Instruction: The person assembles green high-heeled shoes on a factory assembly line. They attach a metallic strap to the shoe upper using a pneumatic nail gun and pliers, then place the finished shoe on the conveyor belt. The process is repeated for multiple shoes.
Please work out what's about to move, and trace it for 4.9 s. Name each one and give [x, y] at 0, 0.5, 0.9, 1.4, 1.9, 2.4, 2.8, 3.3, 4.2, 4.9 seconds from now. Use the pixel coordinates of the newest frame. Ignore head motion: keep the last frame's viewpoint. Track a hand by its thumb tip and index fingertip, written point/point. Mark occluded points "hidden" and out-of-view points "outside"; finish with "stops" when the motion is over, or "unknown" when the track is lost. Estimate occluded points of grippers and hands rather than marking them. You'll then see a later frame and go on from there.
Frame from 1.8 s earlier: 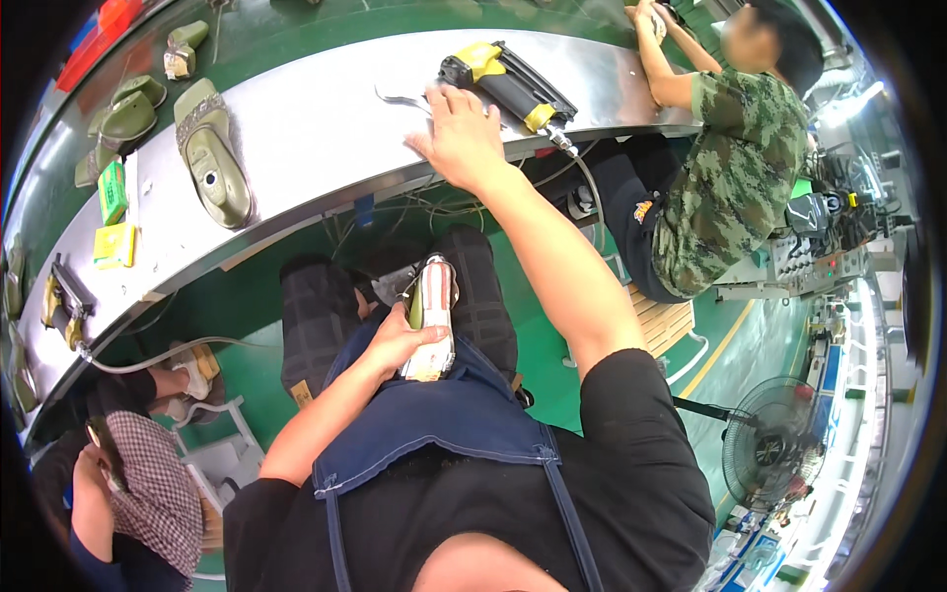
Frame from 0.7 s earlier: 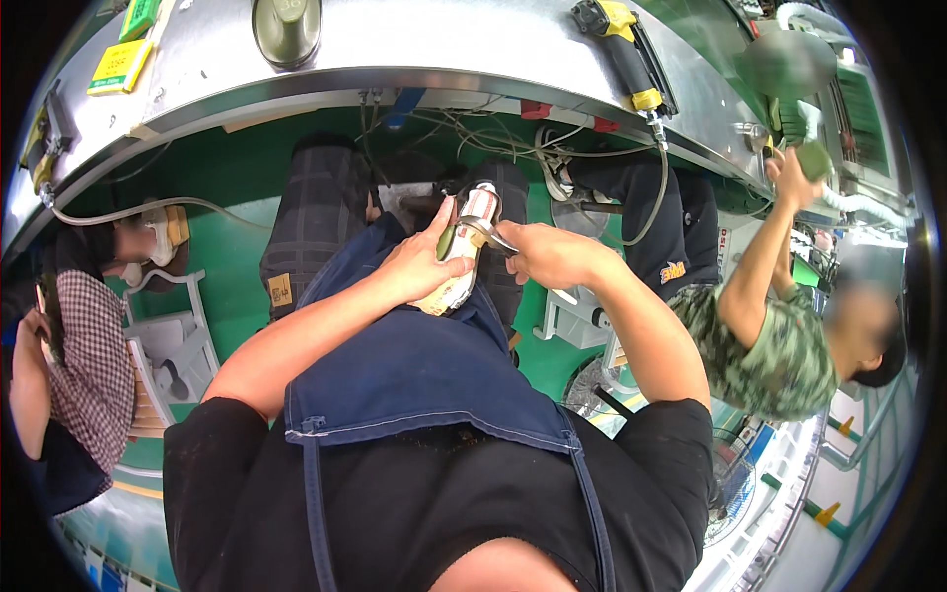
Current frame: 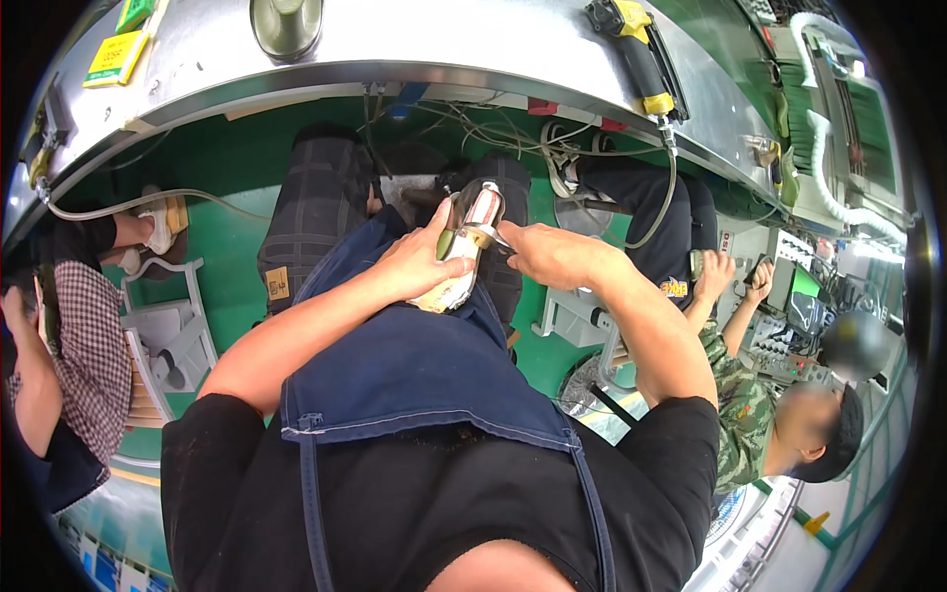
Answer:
green shoe on last with metallic strap: [462, 247] [462, 247] [460, 246] [455, 249] [451, 247] [456, 249] [457, 253] [450, 266] [455, 254] [459, 252]
yellow-handled pliers: [496, 241] [496, 237] [494, 238] [486, 250] [555, 193] hidden hidden hidden hidden [598, 206]
yellow and black pneumatic nail gun: [639, 53] [639, 53] [639, 53] [639, 53] [639, 53] [630, 40] [609, 183] [521, 258] [672, 87] [626, 58]
left hand: [471, 267]/[441, 200] [470, 268]/[442, 201] [463, 253]/[450, 204] [467, 223]/[454, 238] [465, 226]/[450, 234] [466, 228]/[445, 220] [465, 233]/[446, 220] [467, 250]/[453, 225] [474, 273]/[442, 233] [471, 221]/[478, 235]
right hand: [514, 263]/[515, 246] [515, 256]/[513, 236] [529, 254]/[510, 237] [507, 268]/[511, 254] [568, 220]/[567, 204] [625, 54]/[650, 34] [590, 226]/[591, 196] [530, 299]/[531, 276] [650, 118]/[670, 79] [580, 218]/[574, 199]

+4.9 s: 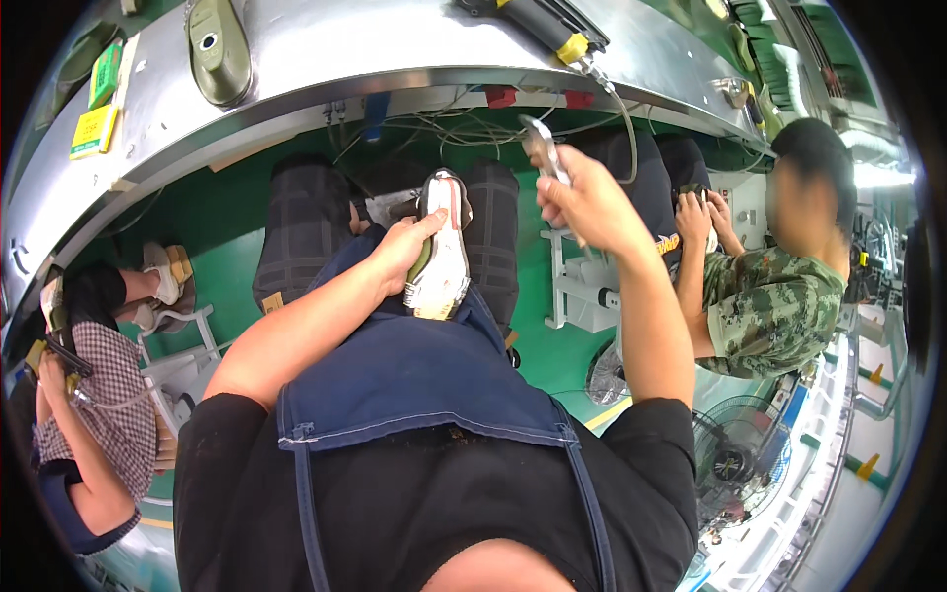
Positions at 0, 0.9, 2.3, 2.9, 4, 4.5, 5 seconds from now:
green shoe on last with metallic strap: [440, 246] [473, 176] [489, 180] [487, 181] [481, 185] [487, 188] [465, 184]
yellow-handled pliers: [550, 160] [497, 210] [473, 230] [473, 240] hidden hidden hidden
yellow and black pneumatic nail gun: [545, 21] [545, 21] [545, 21] [545, 21] outside [564, 67] [518, 217]
left hand: [444, 213]/[456, 226] [446, 224]/[433, 171] [449, 227]/[452, 165] [446, 222]/[460, 173] [448, 225]/[465, 183] stops
right hand: [541, 181]/[532, 165] [491, 212]/[486, 206] [473, 210]/[483, 232] [473, 211]/[472, 235] [516, 10]/outside [542, 81]/[551, 73] [496, 236]/[505, 221]

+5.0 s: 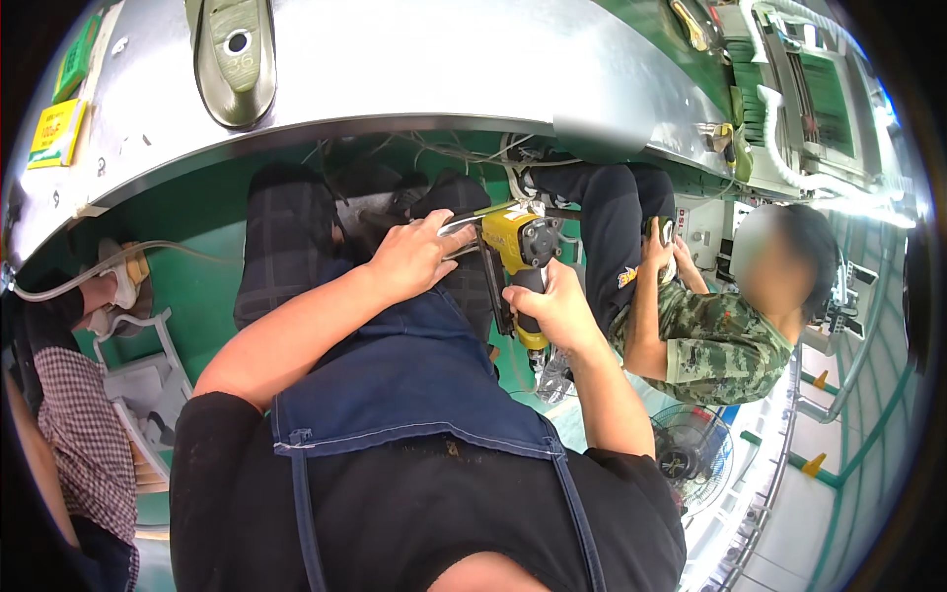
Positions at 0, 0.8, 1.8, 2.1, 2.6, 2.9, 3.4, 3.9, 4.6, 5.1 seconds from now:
green shoe on last with metallic strap: [471, 225] [470, 212] [483, 255] [484, 254] [466, 272] [468, 283] [479, 275] [503, 313] [505, 316] [499, 276]
yellow and black pneumatic nail gun: [521, 266] [529, 243] [621, 81] stops
left hand: [449, 264]/[473, 230] [459, 248]/[481, 217] [450, 248]/[417, 199] [463, 244]/[434, 216] [475, 256]/[460, 243] [481, 270]/[469, 257] [491, 326]/[487, 221] [502, 305]/[553, 262] [493, 312]/[553, 264] [488, 318]/[505, 217]
right hand: [508, 293]/[512, 274] [522, 266]/[528, 255] [533, 48]/[547, 37] [522, 170]/[529, 154] [473, 301]/[475, 276] [482, 317]/[477, 278] [510, 340]/[526, 300] [498, 367]/[531, 362] [499, 370]/[530, 369] [503, 326]/[541, 320]

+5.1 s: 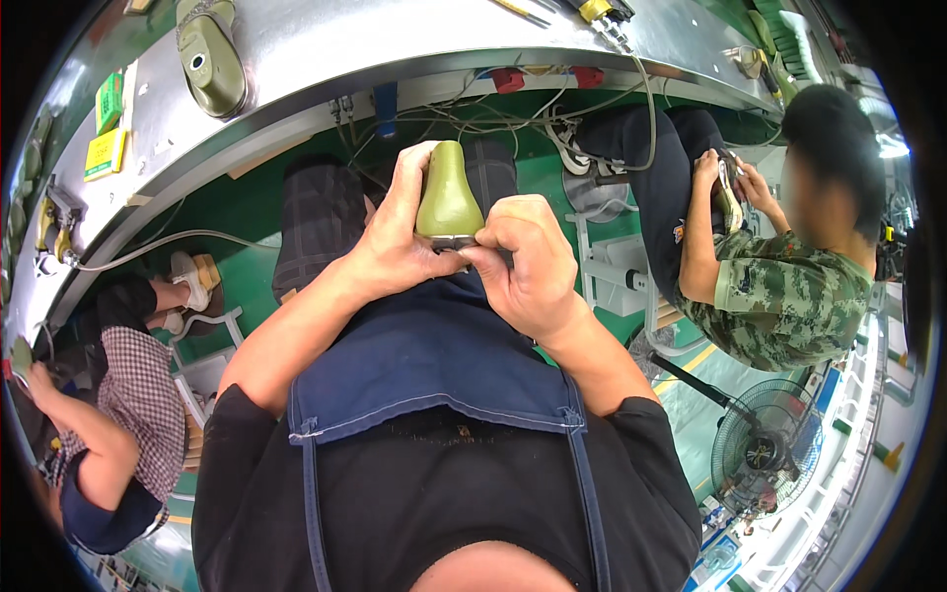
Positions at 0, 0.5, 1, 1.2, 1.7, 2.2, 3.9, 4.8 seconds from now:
green shoe on last with metallic strap: [448, 200] [453, 221] [440, 218] [438, 221] [432, 218] [361, 128] outside hidden
green shoe on last with metallic strap: [212, 56] [212, 56] [212, 56] [212, 56] [212, 56] [212, 56] outside [125, 6]
left hand: [470, 257]/[448, 143] [474, 266]/[459, 176] [462, 272]/[448, 158] [460, 249]/[449, 144] [462, 205]/[459, 125] [448, 149]/[481, 99] outside/[144, 11] outside
right hand: [457, 250]/[485, 233] [439, 232]/[453, 153] [437, 310]/[455, 155] [447, 313]/[469, 163] [457, 291]/[471, 286] [453, 289]/[516, 105] outside outside

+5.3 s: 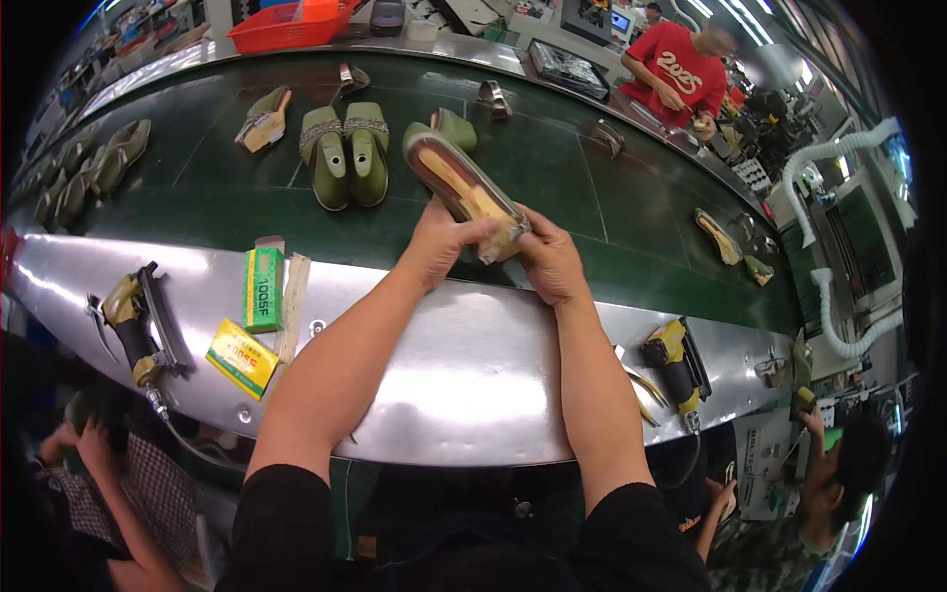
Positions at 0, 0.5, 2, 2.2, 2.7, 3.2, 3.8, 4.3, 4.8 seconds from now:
green shoe on last with glitter band: [466, 192] [523, 258] [466, 336] [470, 333] [470, 336] [488, 330] [491, 320] [499, 327] [499, 327]
green shoe on last with glitter band: [451, 130] [451, 130] [533, 219] [538, 224] [551, 345] stops
metallic strap loop: [607, 139] [607, 139] [607, 139] [607, 139] [607, 139] [607, 139] [568, 112] [446, 88] [549, 160]
metallic strap loop: [493, 99] [493, 99] [493, 99] [493, 99] [493, 99] [493, 99] [493, 99] [438, 101] [400, 192]
left hand: [500, 220]/[481, 182] [504, 234]/[526, 204] [476, 250]/[460, 253] [464, 242]/[457, 247] [464, 249]/[456, 254] [485, 275]/[475, 274] [495, 274]/[481, 273] [495, 254]/[477, 236] [422, 189]/[418, 191]
right hand: [525, 228]/[514, 206] [549, 282]/[526, 246] [534, 245]/[543, 213] [538, 246]/[547, 216] [559, 380]/[561, 344] [594, 139]/[619, 118] [546, 124]/[556, 121] [439, 127]/[446, 122] [509, 195]/[514, 197]

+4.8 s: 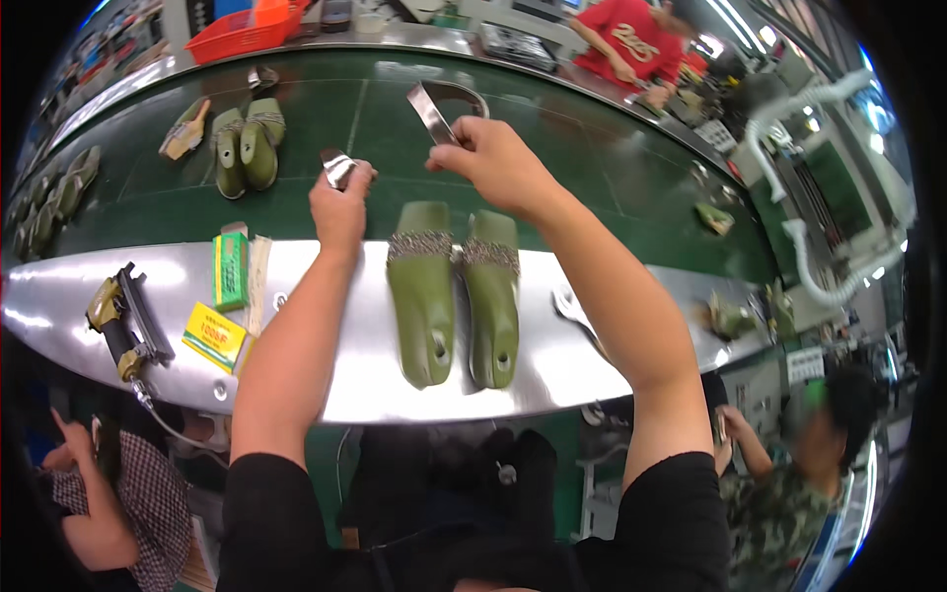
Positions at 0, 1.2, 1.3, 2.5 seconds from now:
metallic strap loop: [448, 112] [512, 445] [515, 446] [485, 334]
metallic strap loop: [339, 169] [293, 307] stops
left hand: [364, 165]/[362, 168] [484, 395]/[494, 368] [490, 396]/[502, 370] [500, 228]/[495, 223]
right hand: [435, 157]/[443, 161] [545, 496]/[553, 492] [551, 496]/[556, 494] [475, 374]/[519, 338]

